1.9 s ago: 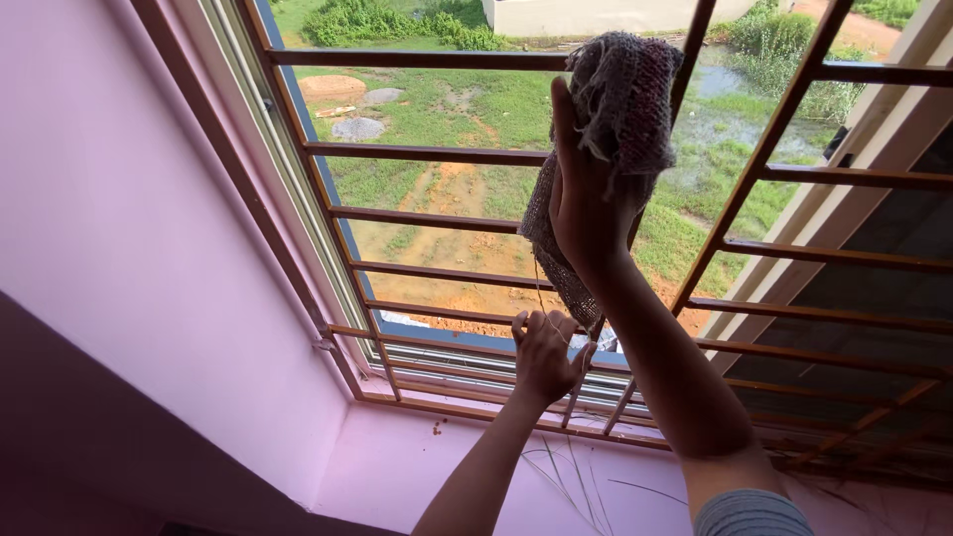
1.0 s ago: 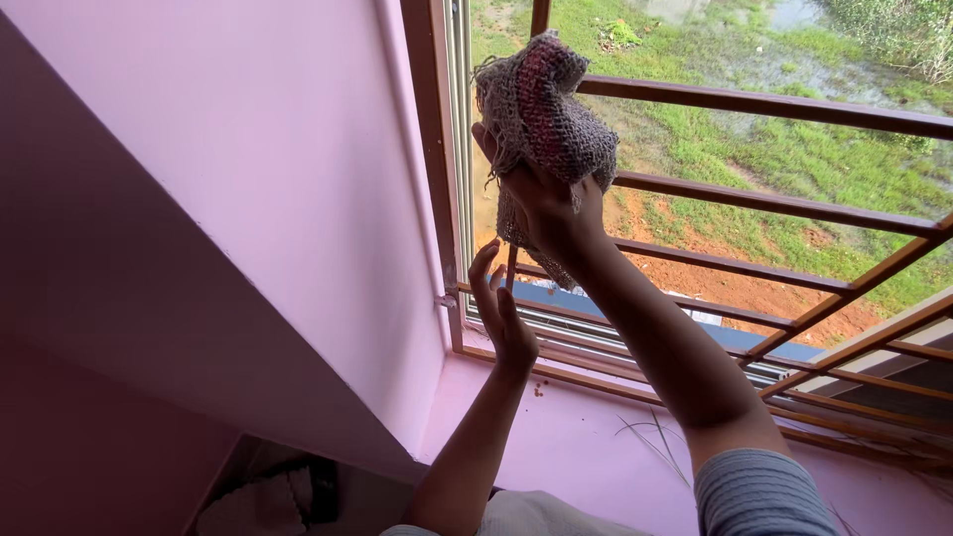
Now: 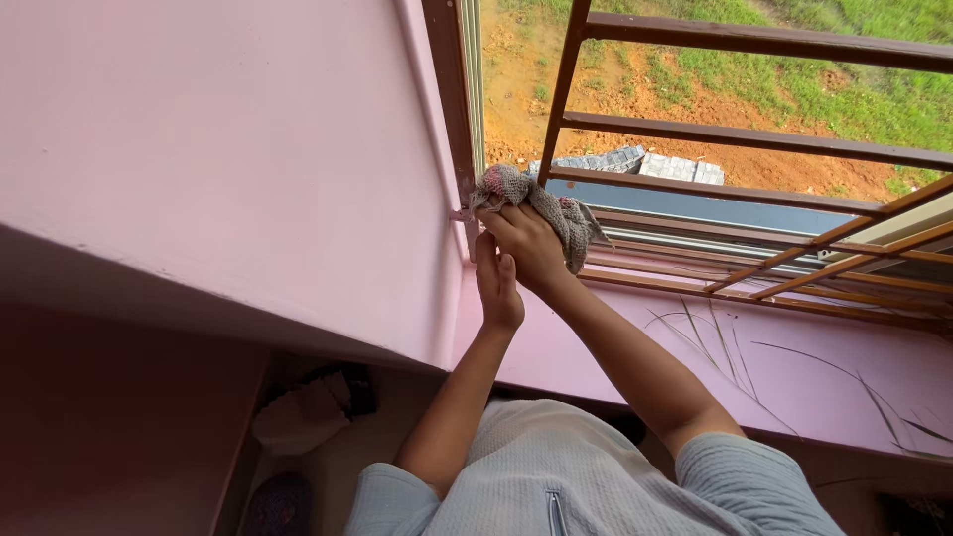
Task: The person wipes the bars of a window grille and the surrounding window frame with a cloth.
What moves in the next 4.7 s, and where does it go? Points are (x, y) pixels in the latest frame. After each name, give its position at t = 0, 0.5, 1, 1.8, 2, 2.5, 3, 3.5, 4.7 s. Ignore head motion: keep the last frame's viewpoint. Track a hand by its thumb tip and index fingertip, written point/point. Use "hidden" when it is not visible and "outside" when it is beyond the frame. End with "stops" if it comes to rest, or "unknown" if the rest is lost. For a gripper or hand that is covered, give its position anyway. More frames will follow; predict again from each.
grey knitted cloth: (539, 205) (447, 83) (488, 227) (516, 230) (576, 178) (659, 184) (710, 203) (771, 209) (700, 186)
left hand: (507, 253)/(508, 222) (483, 289)/(437, 213) (475, 294)/(478, 265) (559, 323)/(549, 254) (603, 269)/(606, 217) (667, 203)/(688, 161) (740, 212)/(736, 179) (819, 217)/(809, 203) (739, 190)/(726, 163)
right hand: (494, 230)/(480, 207) (422, 142)/(407, 104) (493, 257)/(477, 234) (555, 262)/(560, 216) (609, 245)/(633, 188) (652, 222)/(670, 190) (717, 258)/(757, 219) (739, 280)/(800, 241) (646, 250)/(717, 203)

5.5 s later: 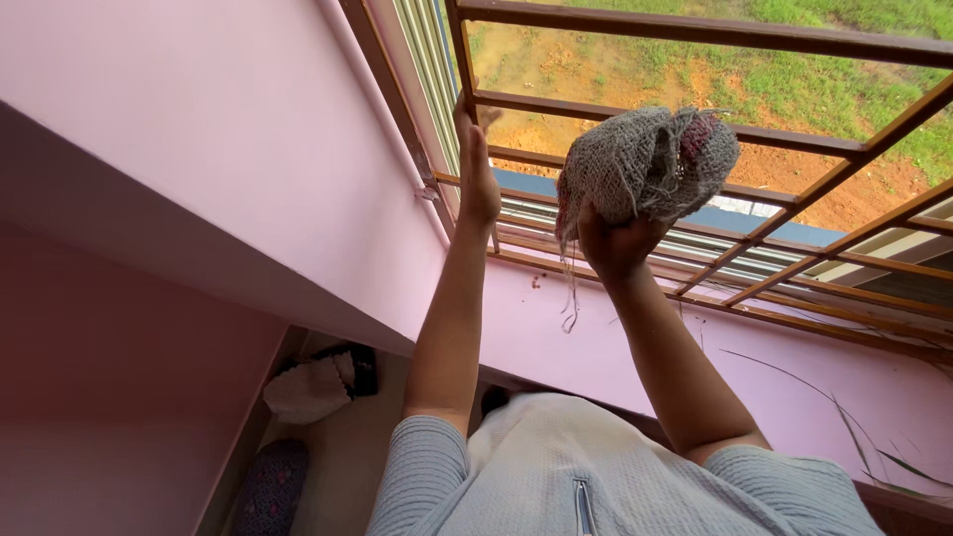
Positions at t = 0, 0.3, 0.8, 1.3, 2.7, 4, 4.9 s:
grey knitted cloth: (645, 164) (507, 83) (524, 93) (717, 133) (837, 175) (707, 96) (510, 117)
left hand: (477, 131)/(470, 89) (453, 127)/(490, 108) (453, 133)/(498, 107) (477, 123)/(498, 136) (483, 133)/(495, 154) (497, 142)/(511, 167) (468, 174)/(507, 136)
right hand: (596, 195)/(629, 160) (478, 133)/(497, 75) (496, 130)/(504, 84) (679, 165)/(704, 122) (773, 196)/(822, 167) (628, 136)/(644, 80) (469, 162)/(455, 118)

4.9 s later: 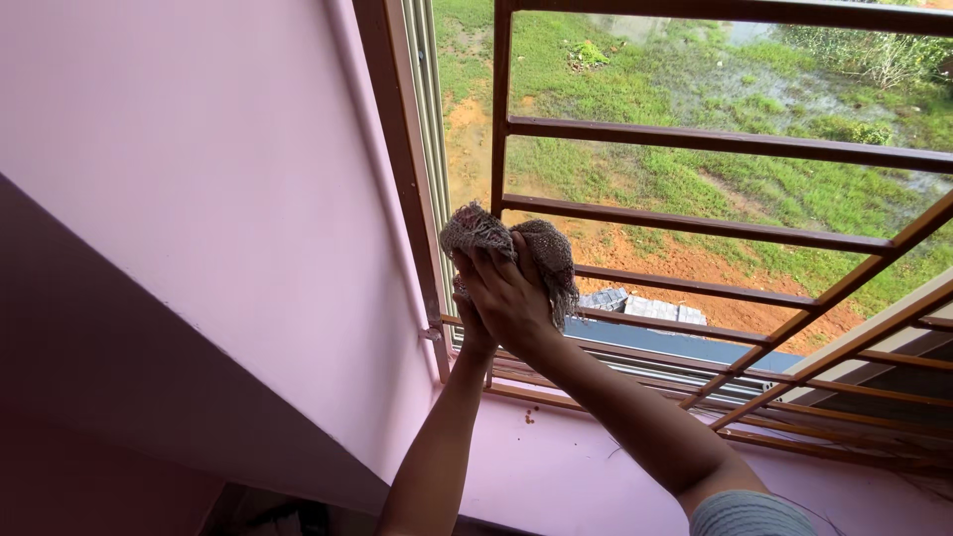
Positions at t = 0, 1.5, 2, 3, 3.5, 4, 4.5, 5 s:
grey knitted cloth: (509, 250) (680, 187) (818, 258) (732, 350) (717, 322) (562, 289) (605, 324) (701, 341)
left hand: (458, 296)/(490, 263) (480, 282)/(508, 287) (484, 275)/(502, 275) (492, 273)/(499, 270) (512, 284)/(510, 263) (527, 292)/(532, 255) (592, 360)/(586, 344) (702, 389)/(685, 369)
right hand: (473, 287)/(462, 251) (637, 221)/(657, 163) (779, 282)/(822, 240) (706, 369)/(745, 334) (691, 346)/(691, 310) (540, 325)/(535, 286) (578, 352)/(579, 323) (676, 376)/(682, 341)

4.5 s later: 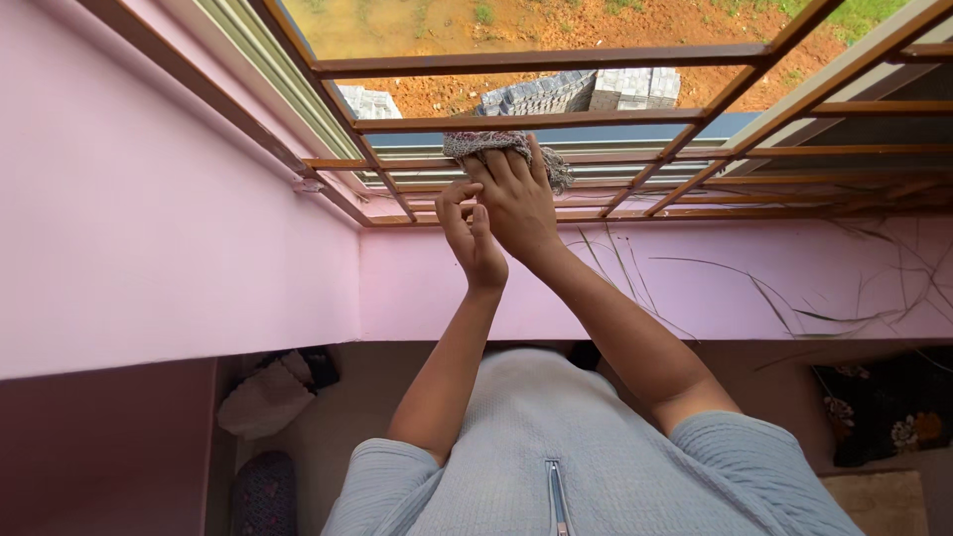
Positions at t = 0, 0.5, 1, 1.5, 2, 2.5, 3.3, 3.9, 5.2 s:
grey knitted cloth: (503, 152) (622, 148) (729, 131) (712, 174) (764, 144) (772, 154) (730, 136) (709, 167) (439, 164)
left hand: (479, 207)/(476, 186) (616, 211)/(602, 188) (683, 183)/(670, 140) (710, 193)/(686, 123) (709, 192)/(680, 122) (698, 190)/(669, 124) (699, 185)/(671, 113) (694, 199)/(686, 132) (442, 236)/(462, 225)
right hand: (476, 193)/(471, 158) (595, 196)/(598, 153) (694, 172)/(708, 133) (719, 192)/(714, 177) (749, 167)/(766, 126) (783, 162)/(785, 133) (698, 171)/(713, 132) (712, 180)/(715, 145) (435, 194)/(410, 155)

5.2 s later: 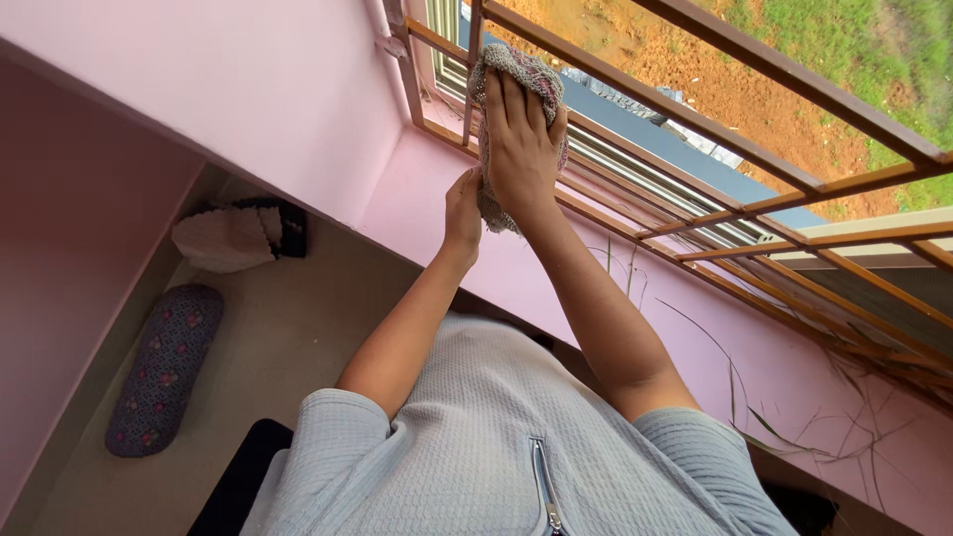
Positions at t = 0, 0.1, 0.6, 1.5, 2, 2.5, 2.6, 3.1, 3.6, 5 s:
grey knitted cloth: (517, 97) (518, 89) (531, 105) outside (356, 7) (388, 1) (395, 6) (384, 22) (427, 46) (422, 62)
left hand: (476, 169)/(499, 172) (474, 166)/(498, 167) (522, 185)/(530, 196) (348, 90)/(363, 65) (355, 88)/(391, 74) (361, 80)/(400, 59) (357, 81)/(400, 61) (403, 97)/(433, 85) (419, 112)/(430, 78) (399, 113)/(409, 96)
right hand: (495, 123)/(497, 69) (494, 119)/(497, 61) (537, 106)/(524, 72) (344, 52)/(334, 9) (355, 53)/(345, 13) (379, 39)/outside (388, 29)/outside (379, 70)/(380, 47) (439, 71)/(452, 14) (419, 98)/(415, 88)

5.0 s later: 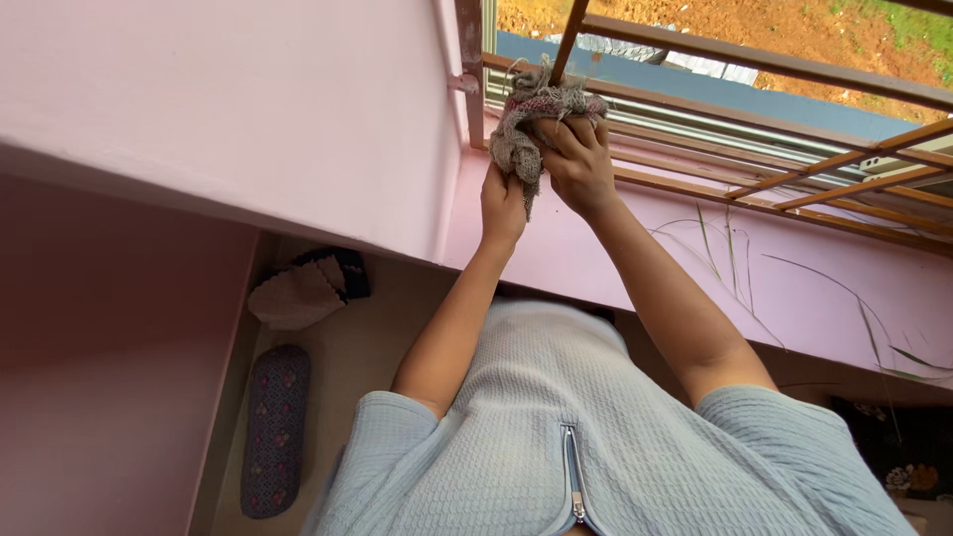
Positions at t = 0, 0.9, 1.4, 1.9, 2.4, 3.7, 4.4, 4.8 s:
grey knitted cloth: (533, 119) (480, 156) (531, 137) (545, 184) (608, 153) (766, 191) (668, 172) (762, 177)
left hand: (514, 172)/(517, 153) (481, 171)/(464, 148) (528, 156)/(524, 126) (537, 174)/(528, 158) (587, 166)/(595, 134) (761, 177)/(769, 165) (651, 168)/(662, 145) (745, 194)/(764, 163)
right hand: (544, 154)/(539, 146) (505, 180)/(502, 170) (545, 177)/(554, 151) (574, 208)/(572, 178) (607, 199)/(627, 168) (769, 227)/(840, 185) (683, 209)/(707, 149) (763, 226)/(806, 179)

